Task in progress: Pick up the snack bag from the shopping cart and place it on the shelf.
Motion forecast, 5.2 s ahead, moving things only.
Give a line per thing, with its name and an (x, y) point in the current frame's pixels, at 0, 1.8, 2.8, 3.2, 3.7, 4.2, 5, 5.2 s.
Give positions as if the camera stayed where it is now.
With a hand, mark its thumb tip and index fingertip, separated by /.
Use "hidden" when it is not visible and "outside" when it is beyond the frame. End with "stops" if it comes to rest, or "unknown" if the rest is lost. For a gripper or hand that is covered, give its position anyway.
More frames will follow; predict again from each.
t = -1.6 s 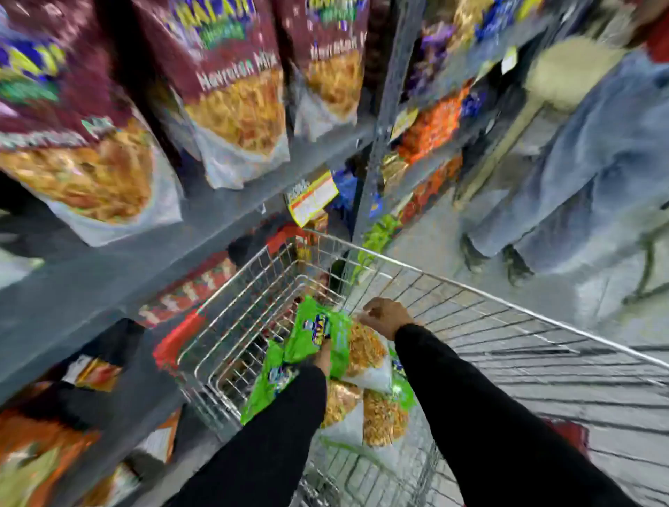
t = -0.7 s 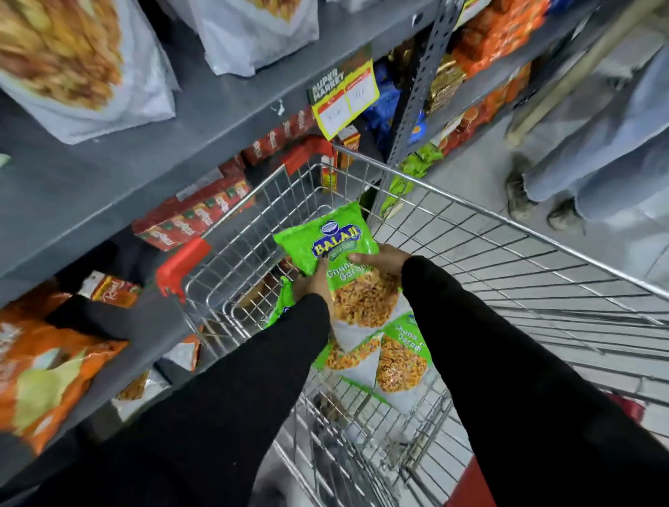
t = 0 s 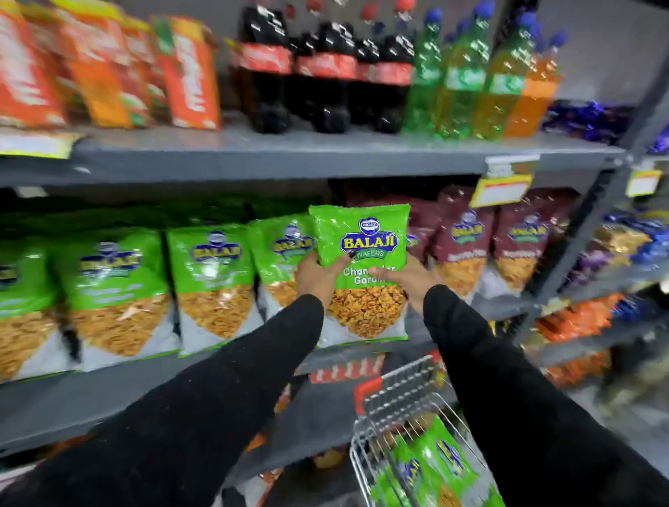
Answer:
green Balaji snack bag: (363, 274) hidden hidden hidden (31, 328) stops
green Balaji snack bag: (436, 488) (436, 488) (436, 472) (427, 346) (188, 293) (163, 310) hidden hidden
green Balaji snack bag: hidden (439, 463) (439, 463) (439, 463) (439, 463) (439, 463) (439, 463) (423, 479)
left hand: (350, 253)/(335, 257) (434, 394)/(436, 407) (426, 467)/(410, 472) (423, 324)/(396, 322) (178, 271)/(135, 266) (153, 288)/(111, 281) (437, 393)/(437, 387) (447, 432)/(432, 424)
right hand: (365, 278)/(366, 259) (439, 395)/(450, 393) (439, 481)/(441, 459) (429, 354)/(427, 333) (190, 292)/(226, 271) (161, 296)/(206, 276) (454, 397)/(456, 396) (455, 445)/(463, 446)

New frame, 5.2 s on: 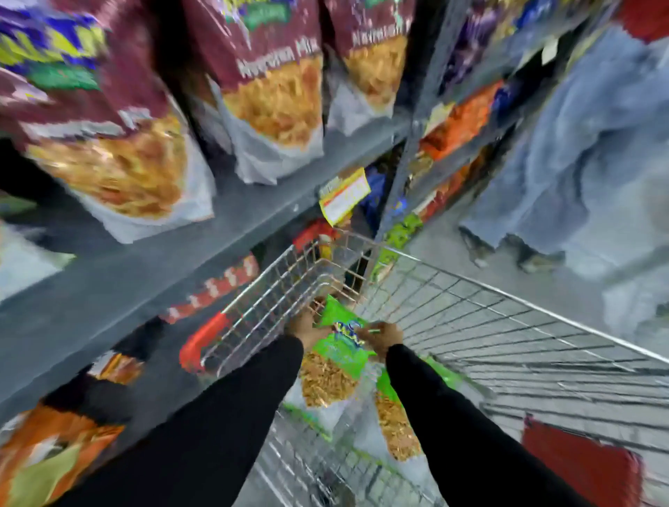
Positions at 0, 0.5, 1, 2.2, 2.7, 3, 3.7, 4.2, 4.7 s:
green Balaji snack bag: (332, 366) (331, 365) (348, 339) outside outside stops
green Balaji snack bag: (402, 416) (402, 416) (402, 416) (402, 416) (402, 416) (402, 416) (409, 407) (390, 345) outside
left hand: (338, 328)/(323, 322) (324, 353)/(307, 352) (338, 340)/(325, 325) outside (218, 290)/(149, 247) (379, 349)/(359, 336) (399, 403)/(381, 396) (374, 345)/(354, 329) outside
right hand: (352, 333)/(360, 333) (341, 349)/(352, 355) (354, 345)/(360, 328) outside (256, 265)/(266, 241) (403, 340)/(411, 332) (412, 396)/(421, 404) (388, 347)/(400, 329) (66, 205)/(71, 156)

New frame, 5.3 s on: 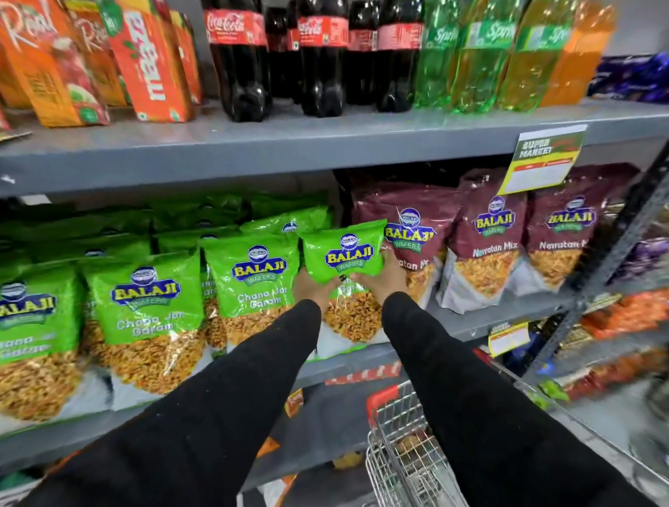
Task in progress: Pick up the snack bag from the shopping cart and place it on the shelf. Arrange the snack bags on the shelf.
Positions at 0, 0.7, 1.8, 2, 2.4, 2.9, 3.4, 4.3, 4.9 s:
green Balaji snack bag: (29, 350) (29, 350) (50, 341) (59, 340) (11, 350) outside outside stops
green Balaji snack bag: (149, 326) (149, 326) (149, 326) (149, 326) (149, 326) (149, 326) (164, 322) (84, 336) (90, 341)
left hand: (343, 276)/(308, 268) (340, 276)/(301, 263) (2, 305)/outside (1, 311)/outside outside outside (148, 387)/(123, 364) (111, 390)/(40, 360) (249, 357)/(212, 339)
right hand: (351, 278)/(374, 254) (349, 274)/(375, 257) outside/(81, 338) (19, 397)/(89, 337) outside/(15, 340) (15, 337)/(65, 300) (154, 375)/(209, 322) (169, 337)/(207, 308) (264, 351)/(295, 310)

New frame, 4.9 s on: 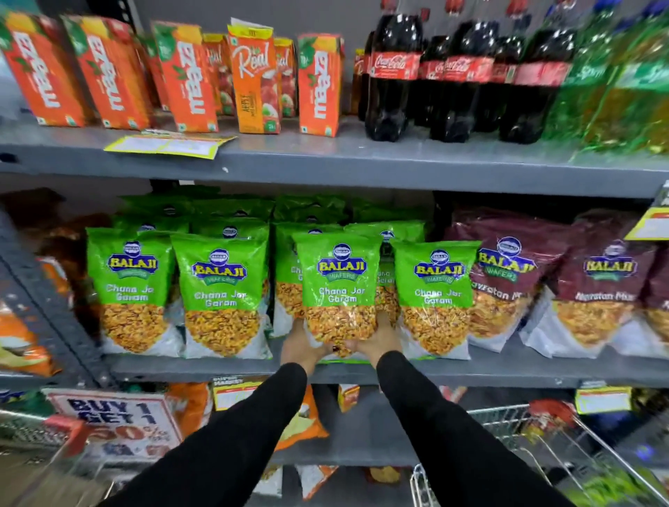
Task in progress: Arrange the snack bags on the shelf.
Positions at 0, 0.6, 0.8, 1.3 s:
green Balaji snack bag: (340, 296) (315, 296) stops
green Balaji snack bag: (436, 299) (436, 299) (437, 299) (415, 292)
left hand: (331, 343)/(302, 319) (333, 355)/(298, 315) (400, 357)/(375, 317) (407, 339)/(379, 314)
right hand: (345, 341)/(376, 312) (363, 318)/(393, 299) (437, 308)/(476, 302) (427, 343)/(445, 324)

